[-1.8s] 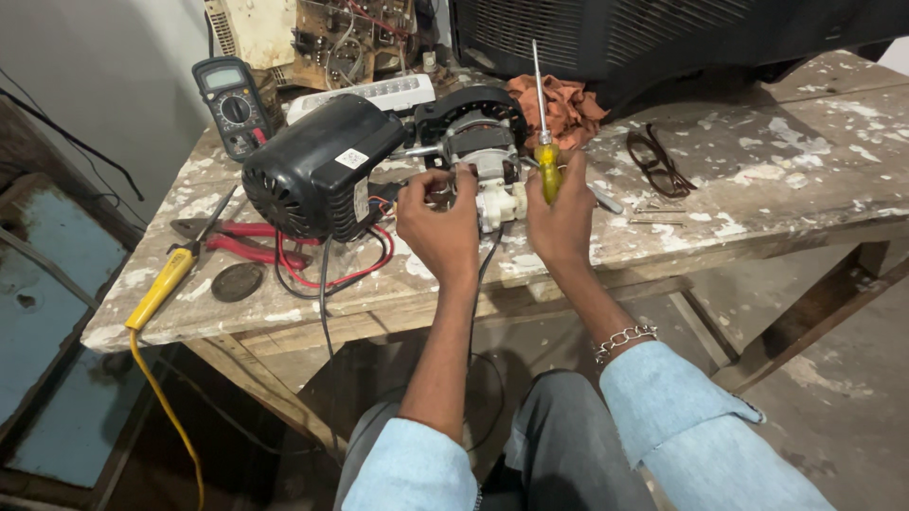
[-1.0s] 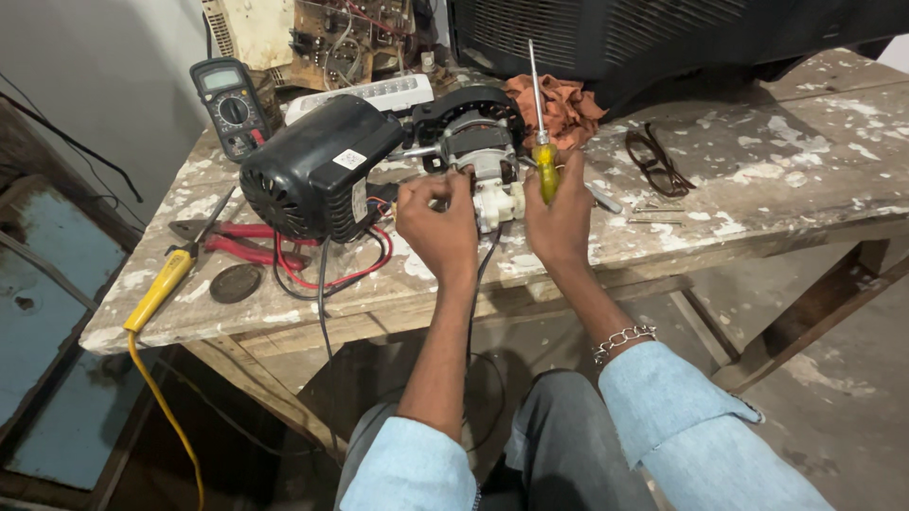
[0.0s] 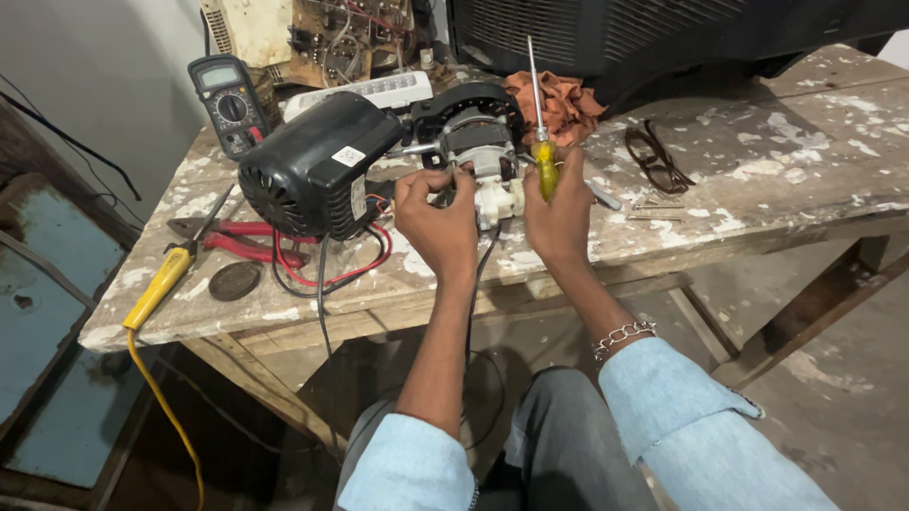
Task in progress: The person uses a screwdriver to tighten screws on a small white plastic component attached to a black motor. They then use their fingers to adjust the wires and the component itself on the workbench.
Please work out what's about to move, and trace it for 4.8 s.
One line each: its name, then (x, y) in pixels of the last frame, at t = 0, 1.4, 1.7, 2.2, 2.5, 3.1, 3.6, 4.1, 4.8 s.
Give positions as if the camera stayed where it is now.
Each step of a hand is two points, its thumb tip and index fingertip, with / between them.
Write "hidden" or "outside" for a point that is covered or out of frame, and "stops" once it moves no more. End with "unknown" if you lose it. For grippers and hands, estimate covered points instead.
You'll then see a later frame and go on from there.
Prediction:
yellow-handled screwdriver: (541, 138) (544, 138) (545, 138) (547, 138) (547, 138) (545, 139) (544, 139) (584, 139) (657, 172)
long thin metal screw: (453, 170) (457, 172) (456, 170) (458, 172) (457, 172) (459, 175) (457, 179) (500, 186) (630, 216)
left hand: (458, 169)/(450, 180) (463, 174)/(451, 182) (457, 172)/(454, 193) (466, 173)/(453, 185) (465, 175)/(459, 193) (467, 181)/(454, 196) (464, 201)/(456, 213) (505, 203)/(497, 209) (617, 225)/(615, 214)
right hand: (534, 170)/(550, 162) (534, 172)/(553, 160) (534, 170)/(553, 162) (536, 171)/(555, 161) (536, 170)/(555, 161) (536, 171)/(554, 161) (536, 171)/(554, 162) (546, 162)/(544, 171) (646, 206)/(643, 215)

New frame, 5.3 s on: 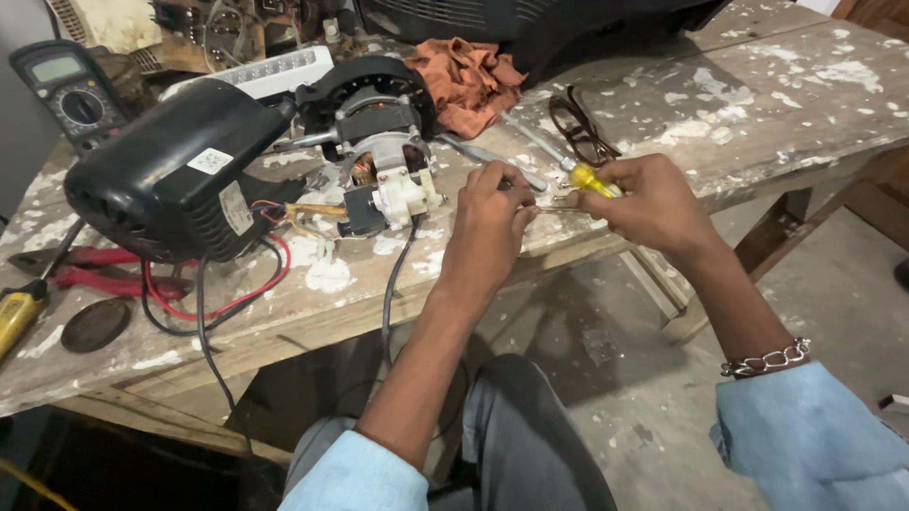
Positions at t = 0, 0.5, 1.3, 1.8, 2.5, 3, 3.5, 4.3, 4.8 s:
yellow-handled screwdriver: (572, 169) (611, 165) (595, 172) (637, 130) (640, 134) (641, 133) (639, 134) (621, 136) (627, 135)
long thin metal screw: (558, 207) (584, 184) (583, 185) (586, 184) stops
left hand: (535, 217)/(535, 202) (555, 206)/(554, 193) (536, 195)/(548, 188) (552, 187)/(555, 171) (551, 185)/(558, 172) (553, 182)/(560, 166) (556, 183)/(562, 165) (574, 197)/(585, 162) (592, 188)/(598, 170)
right hand: (583, 200)/(592, 193) (620, 203)/(627, 188) (620, 207)/(628, 185) (617, 173)/(622, 188) (618, 176)/(623, 189) (617, 173)/(616, 184) (614, 172)/(616, 187) (605, 177)/(600, 181) (609, 177)/(610, 186)

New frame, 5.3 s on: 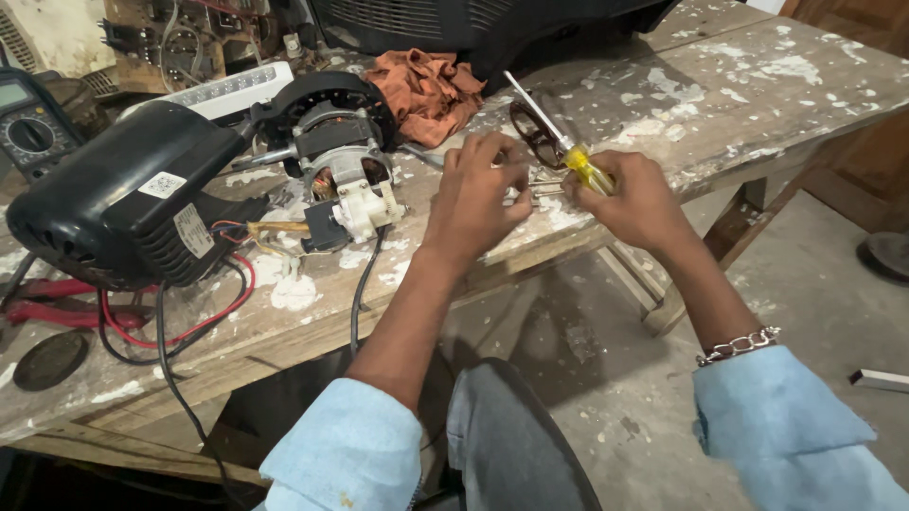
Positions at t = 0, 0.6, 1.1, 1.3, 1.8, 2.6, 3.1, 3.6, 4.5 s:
yellow-handled screwdriver: (571, 149) (580, 140) (442, 157) (423, 142) (396, 99) (392, 57) (334, 7) outside outside
open motor assembly with white plastic component: (337, 143) (337, 143) (337, 143) (338, 138) (335, 138) (314, 120) (291, 106) (290, 102) (290, 95)
black motor housing with stickers: (126, 194) (126, 194) (126, 194) (126, 194) (126, 194) (100, 198) (108, 197) (121, 197) (145, 211)
left hand: (522, 195)/(520, 186) (459, 239)/(450, 226) (361, 251)/(307, 190) (360, 242)/(322, 194) (374, 237)/(318, 178) (334, 191)/(310, 149) (291, 114)/(266, 119) (282, 94)/(285, 104) (239, 69)/(226, 100)
right hand: (571, 189)/(578, 183) (573, 177)/(583, 160) (434, 198)/(450, 192) (400, 187)/(420, 176) (365, 150)/(381, 135) (363, 102)/(369, 93) (307, 63)/(314, 55) (304, 60)/(311, 22) (278, 30)/outside

